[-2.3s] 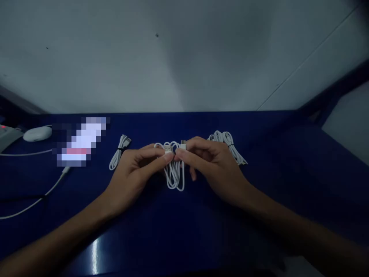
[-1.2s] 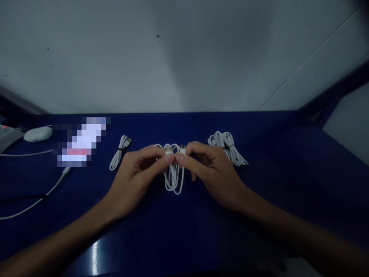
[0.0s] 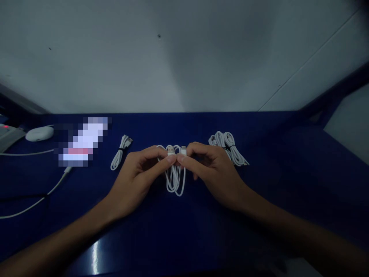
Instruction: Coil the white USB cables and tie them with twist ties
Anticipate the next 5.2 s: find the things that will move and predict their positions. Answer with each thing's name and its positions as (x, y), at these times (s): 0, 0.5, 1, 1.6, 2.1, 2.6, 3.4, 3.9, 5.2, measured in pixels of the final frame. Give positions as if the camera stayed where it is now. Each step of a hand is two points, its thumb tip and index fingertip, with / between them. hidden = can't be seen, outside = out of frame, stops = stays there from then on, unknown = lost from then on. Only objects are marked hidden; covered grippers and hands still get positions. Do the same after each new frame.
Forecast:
white USB cable: (175, 169) (175, 169) (173, 164) (174, 159) (172, 156) (170, 153) (173, 156) (174, 153) (176, 155)
left hand: (179, 158)/(179, 173) (179, 158)/(180, 174) (170, 151)/(168, 160) (166, 147)/(180, 151) (164, 144)/(177, 147) (160, 142)/(171, 143) (160, 141)/(177, 139) (160, 143)/(175, 140) (169, 153)/(178, 149)
right hand: (176, 157)/(190, 174) (178, 157)/(192, 175) (190, 144)/(184, 164) (188, 146)/(184, 157) (188, 144)/(183, 151) (192, 140)/(184, 146) (181, 142)/(169, 155) (188, 140)/(172, 147) (178, 152)/(171, 147)

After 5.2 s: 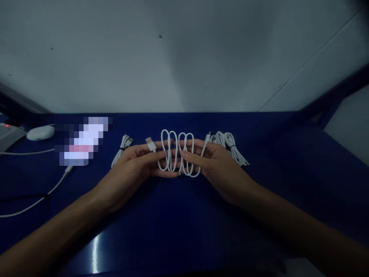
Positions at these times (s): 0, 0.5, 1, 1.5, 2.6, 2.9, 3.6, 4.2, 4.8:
left hand: (171, 151)/(180, 147) (164, 157)/(176, 145) (171, 149)/(182, 146) (175, 151)/(180, 146) (171, 146)/(176, 144) stops
right hand: (180, 150)/(172, 145) (177, 153)/(173, 148) (178, 153)/(178, 150) (179, 146)/(174, 149) (183, 145)/(179, 146) (182, 146)/(179, 147) (184, 143)/(181, 143) (185, 143)/(181, 146) (184, 142)/(178, 144)

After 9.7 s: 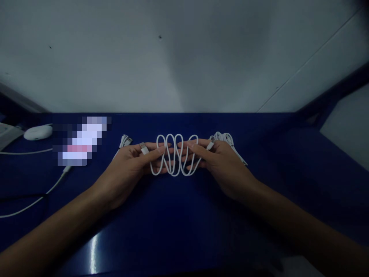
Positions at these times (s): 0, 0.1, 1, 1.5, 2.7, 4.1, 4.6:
left hand: (169, 147)/(174, 147) (169, 147)/(173, 147) (164, 144)/(171, 145) (159, 141)/(171, 142) (156, 137)/(170, 137) (159, 142)/(175, 139) (155, 142)/(168, 143)
right hand: (185, 140)/(177, 147) (188, 136)/(178, 147) (194, 132)/(181, 142) (198, 132)/(181, 141) (201, 132)/(185, 139) (195, 136)/(180, 138) (196, 136)/(184, 138)

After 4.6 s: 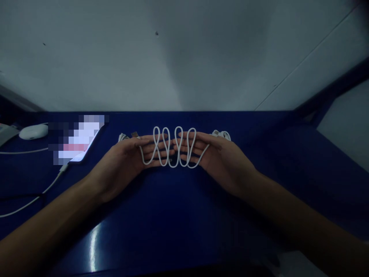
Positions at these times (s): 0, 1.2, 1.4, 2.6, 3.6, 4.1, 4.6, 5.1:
white USB cable: (174, 147) (172, 147) (172, 147) (172, 147) (173, 150) (174, 158) (175, 164) (171, 170)
left hand: (153, 139)/(166, 139) (142, 135)/(161, 139) (143, 135)/(160, 139) (144, 134)/(159, 140) (156, 138)/(174, 136) (165, 141)/(180, 136) (168, 143)/(185, 150) (171, 147)/(188, 163)
right hand: (195, 132)/(182, 134) (196, 133)/(184, 134) (196, 133)/(184, 133) (197, 132)/(184, 134) (197, 127)/(176, 131) (191, 133)/(168, 141) (186, 145)/(169, 136) (179, 147)/(167, 138)

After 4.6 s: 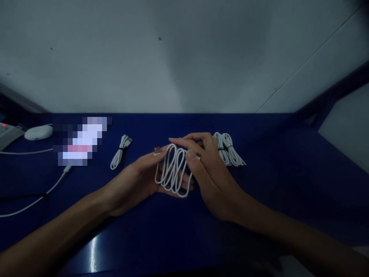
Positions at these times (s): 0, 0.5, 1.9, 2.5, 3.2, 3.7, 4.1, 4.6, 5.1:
white USB cable: (175, 169) (172, 175) (173, 179) (173, 186) (184, 174) (183, 175) (182, 179) (183, 176) (181, 191)
left hand: (168, 149)/(185, 156) (171, 153)/(187, 169) (182, 163)/(174, 191) (181, 169)/(182, 196) (185, 170)/(174, 193) (183, 173)/(182, 189) (181, 171)/(176, 196) (185, 170)/(174, 192) (190, 182)/(194, 214)
right hand: (186, 152)/(170, 141) (179, 153)/(167, 143) (179, 162)/(168, 150) (178, 165)/(185, 185) (175, 164)/(184, 174) (182, 156)/(192, 176) (181, 160)/(191, 178) (181, 158)/(189, 174) (188, 167)/(195, 184)

